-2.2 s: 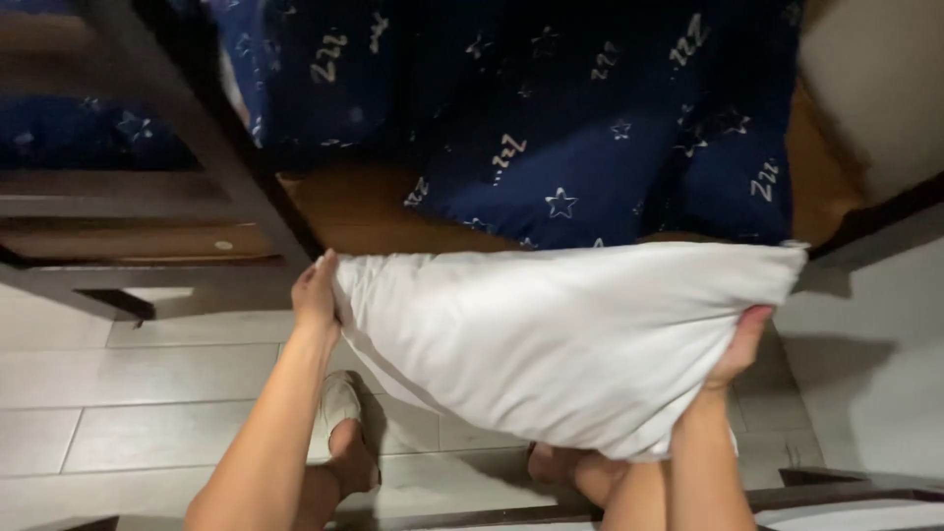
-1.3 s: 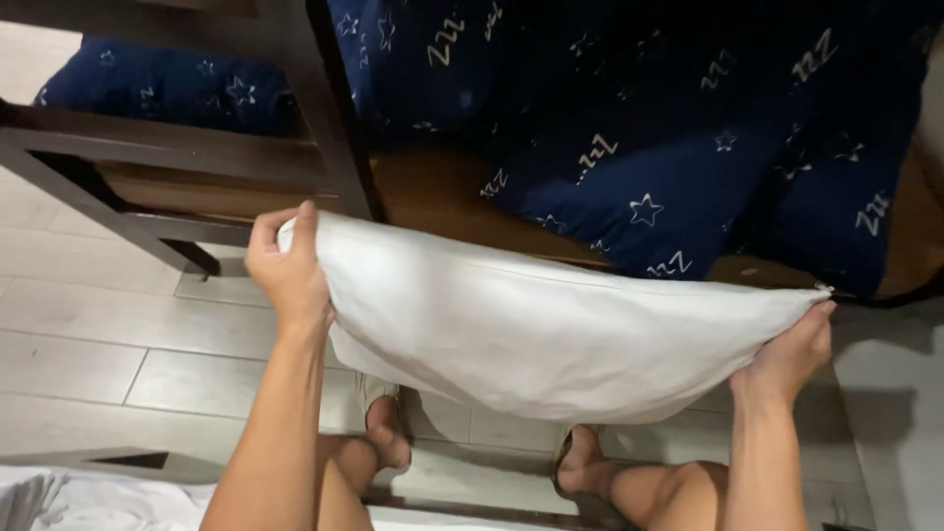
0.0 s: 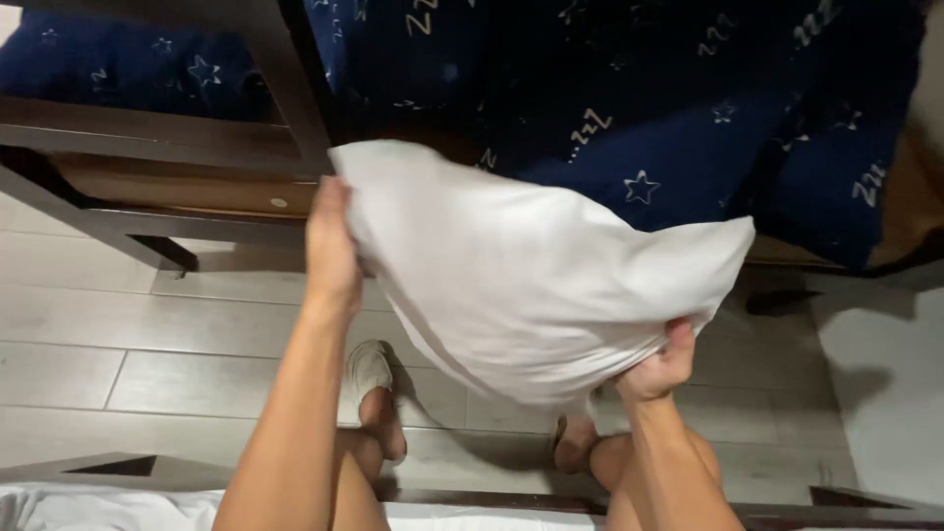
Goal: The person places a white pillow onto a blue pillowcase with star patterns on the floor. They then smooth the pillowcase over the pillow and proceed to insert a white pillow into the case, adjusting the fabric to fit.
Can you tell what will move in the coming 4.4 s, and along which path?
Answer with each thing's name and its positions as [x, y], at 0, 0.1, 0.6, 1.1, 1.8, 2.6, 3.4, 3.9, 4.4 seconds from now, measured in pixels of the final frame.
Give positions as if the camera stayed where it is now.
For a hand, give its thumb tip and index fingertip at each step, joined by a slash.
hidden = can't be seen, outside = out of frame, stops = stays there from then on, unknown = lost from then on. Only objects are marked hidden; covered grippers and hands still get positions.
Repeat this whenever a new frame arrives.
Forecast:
white pillow: [524, 280] [519, 279] [521, 309] [466, 311] [582, 328] [571, 321] [352, 341] [465, 309] [849, 239]
left hand: [345, 185]/[361, 174] [326, 188]/[350, 176] [405, 221]/[414, 239] [287, 214]/[298, 228] [421, 265]/[414, 241] [328, 202]/[345, 211] [421, 347]/[418, 358] unknown
right hand: [682, 322]/[663, 276] [680, 314]/[671, 268] [700, 264]/[674, 267] [755, 276]/[730, 293] [651, 339]/[649, 289] [841, 320]/[790, 303] [471, 410]/[506, 337] [615, 355]/[631, 328] outside

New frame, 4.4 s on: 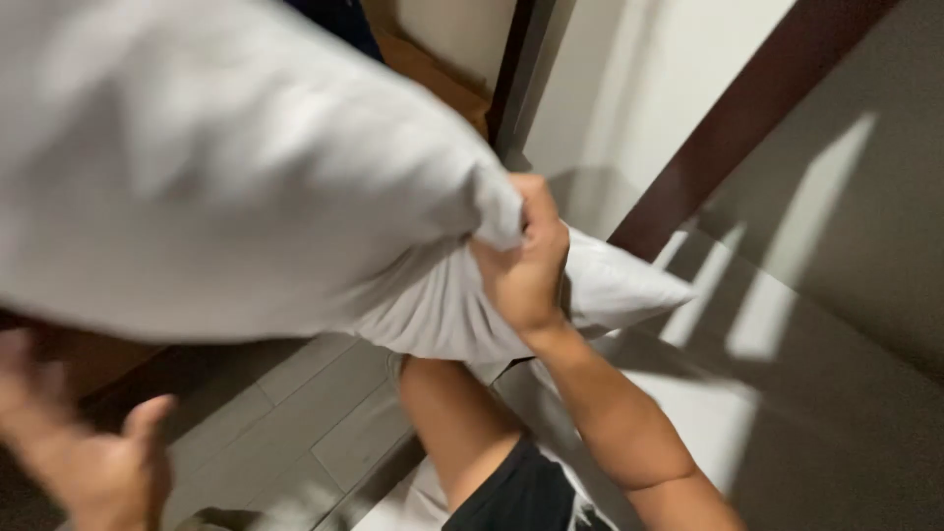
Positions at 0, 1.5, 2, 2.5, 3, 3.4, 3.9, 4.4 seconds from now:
white pillow: [265, 192] [404, 97] stops
blue star-patterned pillow: [339, 22] [339, 22] [175, 202] outside outside outside outside outside
left hand: [161, 383]/[47, 349] [238, 326]/[193, 322] [55, 395]/[38, 409] outside outside outside outside outside
right hand: [467, 222]/[485, 191] [246, 81]/[272, 87] [228, 303]/[253, 328] [425, 267]/[432, 246] [640, 243]/[626, 248] [510, 337]/[496, 311] [395, 393]/[378, 338] [424, 342]/[407, 301]

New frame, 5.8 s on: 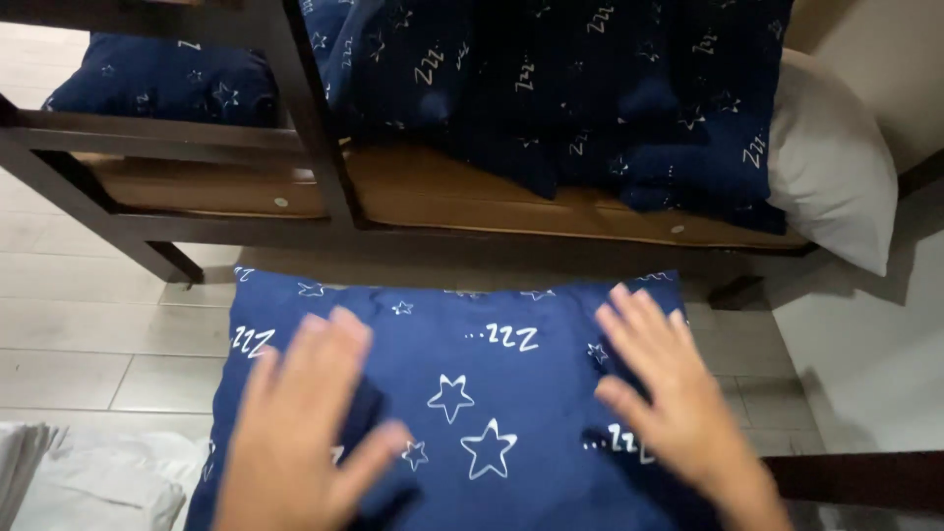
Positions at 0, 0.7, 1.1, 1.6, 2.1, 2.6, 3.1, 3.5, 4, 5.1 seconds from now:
blue star-patterned pillow: [472, 428] [468, 403] [459, 398] [464, 400] [495, 404] [447, 396] [429, 403] [395, 414] [381, 410] [432, 414]
left hand: [400, 407]/[356, 323] [462, 414]/[421, 333] [500, 455]/[466, 363] [477, 509]/[450, 420] [347, 480]/[302, 413] [348, 474]/[303, 417] [307, 452]/[258, 411] [290, 490]/[252, 439] [265, 396]/[243, 373] [244, 517]/[214, 518]
right hand: [582, 369]/[589, 307] [526, 317]/[531, 290] [519, 299]/[526, 280] [514, 466]/[508, 401] [600, 465]/[576, 450] [261, 366]/[244, 321] [287, 359]/[279, 327] [281, 364]/[273, 330] [278, 338]/[291, 300] [300, 306]/[306, 303]

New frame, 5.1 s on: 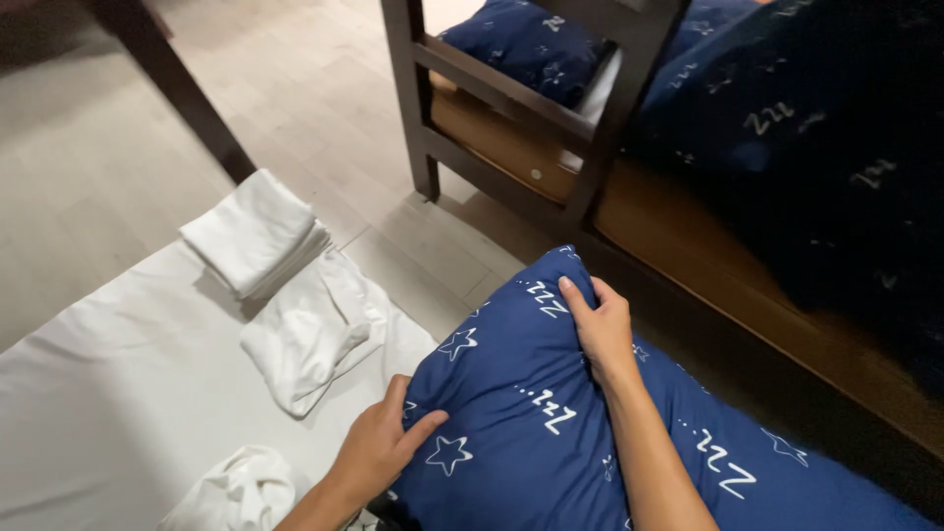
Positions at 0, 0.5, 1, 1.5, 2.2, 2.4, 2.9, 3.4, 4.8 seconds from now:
blue star-patterned pillow: [619, 450] [608, 463] [636, 489] [613, 481] [659, 509] [668, 517] [686, 519] [694, 522] [709, 488]
left hand: [440, 410]/[416, 393] [530, 323]/[518, 286] [522, 334]/[516, 304] [518, 344]/[515, 308] [542, 405]/[544, 337] [545, 419]/[544, 347] [555, 428]/[548, 350] [619, 440]/[629, 373] outside/[930, 502]
right hand: [563, 284]/[562, 284] [567, 285]/[564, 302] [564, 303]/[573, 282] [553, 307]/[572, 272] [596, 373]/[620, 322] [742, 465]/[766, 417] [773, 495]/[803, 442] [728, 490]/[741, 443] outside

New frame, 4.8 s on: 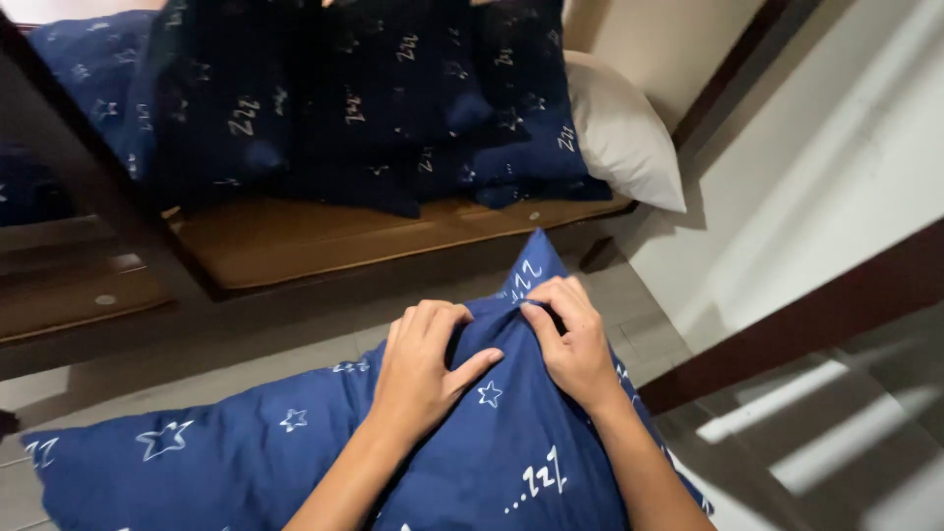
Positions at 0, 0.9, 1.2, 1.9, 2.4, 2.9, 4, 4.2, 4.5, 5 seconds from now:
blue star-patterned pillow: [383, 457] [345, 456] [335, 458] [343, 453] [338, 472] [347, 472] [336, 475] [333, 470] stops
left hand: [497, 355]/[469, 319] [444, 366]/[424, 337] [441, 375]/[431, 338] [492, 378]/[461, 340] [477, 386]/[456, 363] [454, 387]/[436, 355] [468, 417]/[461, 382] [462, 401]/[458, 382] [468, 383]/[464, 363] [477, 406]/[464, 394]
right hand: [514, 304]/[512, 310] [436, 311]/[449, 329] [472, 277]/[489, 265] [488, 225]/[489, 243] [458, 256]/[471, 248] [488, 251]/[497, 248] [514, 342]/[532, 308] [524, 367]/[533, 344] [506, 393]/[506, 381] [541, 363]/[537, 357]

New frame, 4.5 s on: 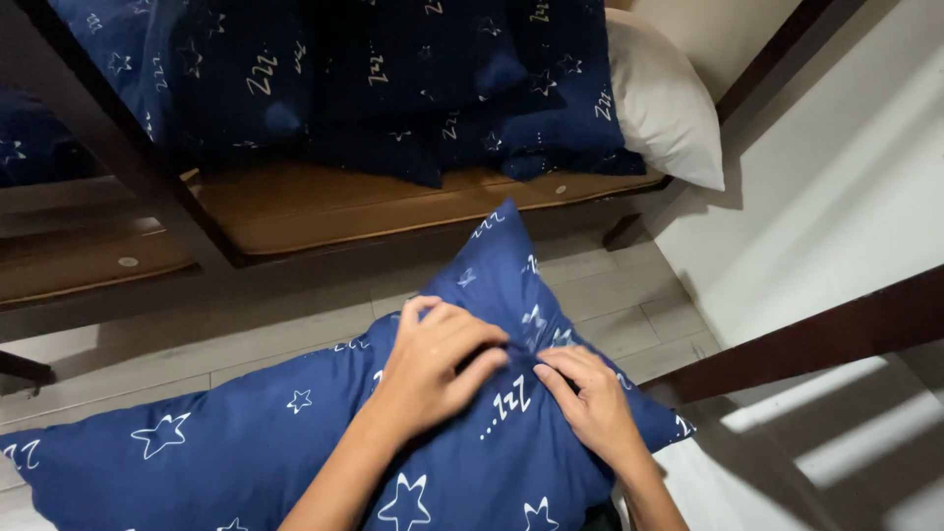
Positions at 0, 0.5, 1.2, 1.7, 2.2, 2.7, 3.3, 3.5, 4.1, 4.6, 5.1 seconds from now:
blue star-patterned pillow: [361, 442] [359, 442] [378, 456] [380, 466] [364, 455] [366, 466] [344, 472] [369, 455] [376, 404] [372, 412] [362, 436]
left hand: [505, 368]/[501, 347] [513, 391]/[499, 378] [505, 382]/[485, 320] [517, 404]/[497, 355] [518, 403]/[484, 367] [496, 461]/[466, 401] [468, 342]/[443, 298] [493, 286]/[464, 252] [571, 433]/[563, 347] [555, 422]/[533, 338] [534, 446]/[497, 409]
right hand: [538, 377]/[537, 364] [572, 347]/[567, 340] [579, 308]/[570, 304] [543, 303]/[535, 311] [566, 327]/[561, 322] [530, 384]/[531, 358] [493, 459]/[497, 437] [524, 461]/[536, 400] [598, 403]/[604, 372] [554, 417]/[559, 383] [591, 364]/[583, 346]

